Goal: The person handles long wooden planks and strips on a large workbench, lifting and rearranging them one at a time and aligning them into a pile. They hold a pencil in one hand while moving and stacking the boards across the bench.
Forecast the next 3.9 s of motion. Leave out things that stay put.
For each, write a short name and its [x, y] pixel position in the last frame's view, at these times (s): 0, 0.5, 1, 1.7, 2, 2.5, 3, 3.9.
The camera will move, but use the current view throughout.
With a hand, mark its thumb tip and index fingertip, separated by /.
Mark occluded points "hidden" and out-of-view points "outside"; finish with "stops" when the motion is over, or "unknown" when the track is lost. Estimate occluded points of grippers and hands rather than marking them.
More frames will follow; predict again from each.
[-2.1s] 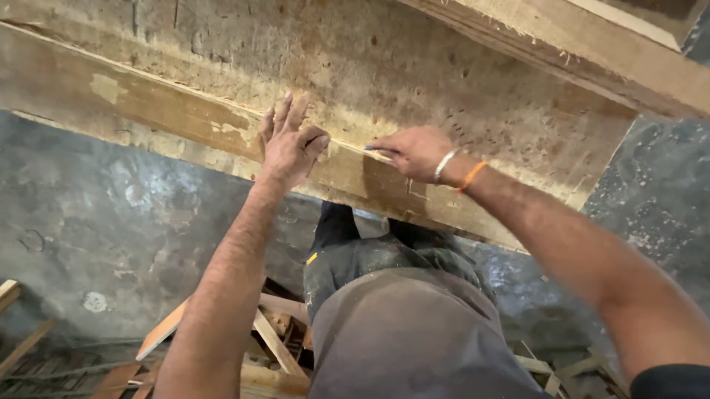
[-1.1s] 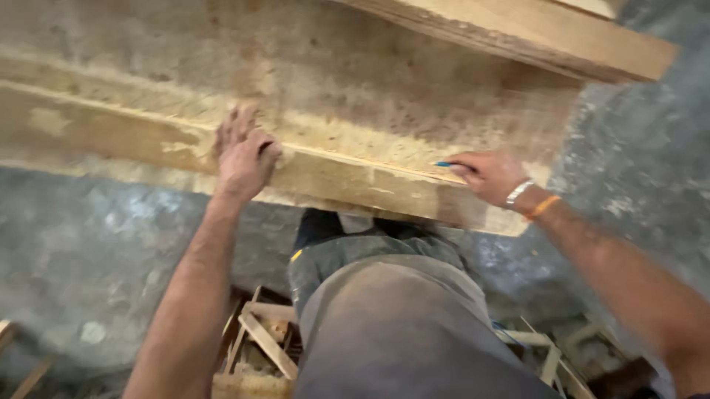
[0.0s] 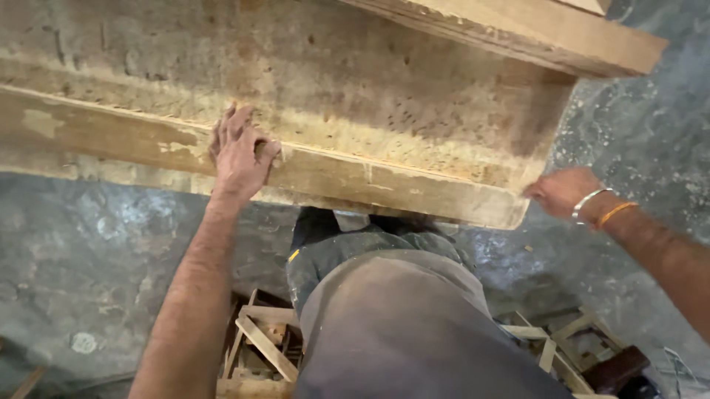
blue pencil: [392, 154] [463, 163] [427, 135] [258, 98] [296, 106] [329, 139] [294, 143] [293, 142]
left hand: [278, 149]/[267, 143] [275, 145]/[242, 110] [273, 131]/[248, 116] [260, 117]/[250, 106] [258, 119]/[252, 112] [252, 145]/[245, 134] [250, 154]/[249, 144] [251, 153]/[249, 146]
right hand: [537, 198]/[520, 193] [460, 187]/[461, 178] [414, 157]/[414, 146] [248, 127]/[252, 116] [285, 130]/[296, 126] [306, 191]/[325, 150] [281, 198]/[282, 148] [283, 195]/[280, 147]

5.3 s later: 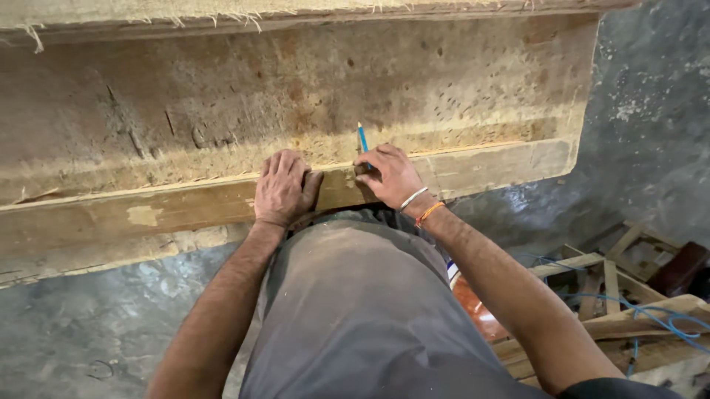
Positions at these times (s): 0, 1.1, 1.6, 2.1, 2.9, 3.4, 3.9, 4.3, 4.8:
blue pencil: [363, 140] [401, 167] [411, 147] [403, 84] [393, 13] [464, 33] [470, 85] [481, 176] outside
thin brown template strip with pale patches: [183, 209] [188, 218] [165, 222] [114, 164] [118, 126] [176, 106] [177, 91] stops
long pale plank with orange end: [200, 183] [200, 183] [200, 183] [117, 196] [94, 193] [120, 188] [122, 188] [19, 313] outside
left hand: [321, 176]/[307, 169] [322, 191]/[305, 186] [226, 212]/[195, 230] [205, 164]/[172, 160] [307, 150]/[286, 143] [337, 99]/[308, 94] [325, 159]/[320, 159] [224, 196]/[238, 170] outside
right hand: [359, 179]/[358, 162] [404, 209]/[394, 176] [411, 203]/[399, 162] [392, 127]/[393, 110] [388, 76]/[372, 14] [436, 78]/[441, 32] [429, 124]/[423, 94] [431, 251]/[444, 194] unknown

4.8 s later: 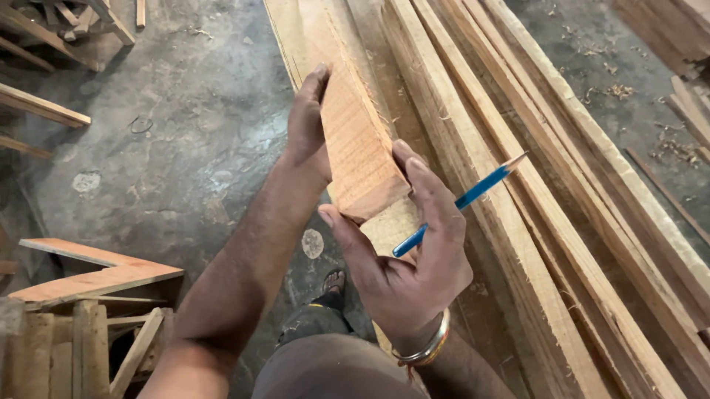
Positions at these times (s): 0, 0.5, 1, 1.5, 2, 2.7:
blue pencil: [460, 204] [475, 284] [455, 357] hidden hidden hidden
long pale plank with orange end: [324, 50] [355, 91] [365, 141] [360, 138] stops
left hand: [324, 62]/[360, 65] [369, 134]/[388, 137] [431, 306]/[429, 323] [423, 306]/[423, 296] [420, 309]/[421, 300] [420, 311]/[417, 304]
right hand: [325, 207]/[424, 157] [467, 272]/[471, 253] [448, 349]/[453, 343] outside outside outside

